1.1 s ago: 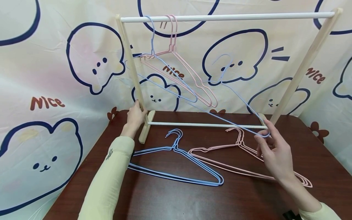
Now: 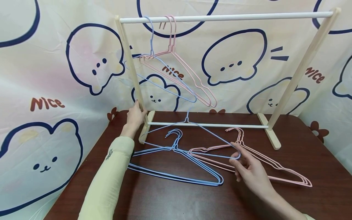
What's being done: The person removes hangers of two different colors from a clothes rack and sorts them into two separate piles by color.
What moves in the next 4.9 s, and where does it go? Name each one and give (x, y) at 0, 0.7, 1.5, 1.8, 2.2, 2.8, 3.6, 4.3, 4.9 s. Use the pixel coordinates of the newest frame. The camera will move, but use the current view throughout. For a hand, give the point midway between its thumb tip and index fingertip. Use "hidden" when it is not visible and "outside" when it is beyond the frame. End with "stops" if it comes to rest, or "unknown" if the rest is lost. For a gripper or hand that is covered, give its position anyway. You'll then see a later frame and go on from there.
blue wire hanger: (188, 137) (176, 153) (175, 162) stops
right hand: (226, 151) (209, 160) (209, 172) (209, 173) (211, 161) (214, 139) (211, 104) (203, 96) (207, 93)

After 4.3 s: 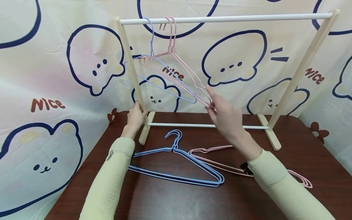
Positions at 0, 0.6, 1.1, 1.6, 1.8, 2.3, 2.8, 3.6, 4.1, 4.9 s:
pink wire hanger: (179, 73) (180, 73) (186, 68) (203, 63) (217, 61) (230, 68) (248, 80) (262, 100) (261, 121) (247, 146)
right hand: (203, 96) (207, 94) (215, 92) (236, 88) (247, 88) (266, 98) (289, 113) (304, 136) (308, 149) (302, 165)

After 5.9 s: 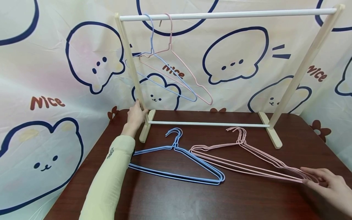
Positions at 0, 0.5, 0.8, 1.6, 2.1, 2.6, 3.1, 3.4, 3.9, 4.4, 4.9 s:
right hand: (297, 174) (291, 170) (281, 162) (253, 142) (236, 128) (220, 112) (204, 98) (200, 96) (199, 95) (198, 94) (201, 94)

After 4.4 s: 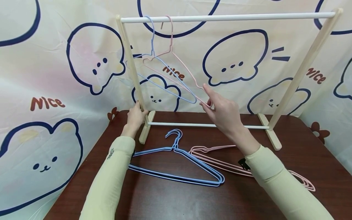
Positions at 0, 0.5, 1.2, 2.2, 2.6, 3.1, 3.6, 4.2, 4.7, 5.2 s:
pink wire hanger: (175, 72) (179, 73) (193, 61) (237, 80) (253, 91) (259, 124) (281, 141) (269, 150) (259, 159) (257, 156)
right hand: (198, 95) (202, 95) (222, 93) (271, 116) (285, 129) (294, 153) (304, 167) (322, 168) (321, 167) (315, 163)

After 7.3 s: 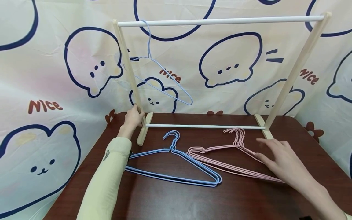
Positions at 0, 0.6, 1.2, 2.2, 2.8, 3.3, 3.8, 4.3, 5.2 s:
blue wire hanger: (154, 78) (154, 78) (154, 78) (155, 78) (164, 72) (179, 81) (191, 104) (190, 130) (176, 154)
right hand: (252, 147) (224, 125) (197, 109) (179, 94) (192, 95) (208, 106) (223, 124) (224, 143) (204, 160)

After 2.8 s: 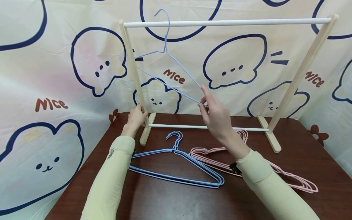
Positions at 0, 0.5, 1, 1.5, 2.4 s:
blue wire hanger: (168, 73) (183, 82) (194, 104) (193, 130) (178, 154)
right hand: (196, 96) (213, 107) (227, 125) (228, 144) (208, 161)

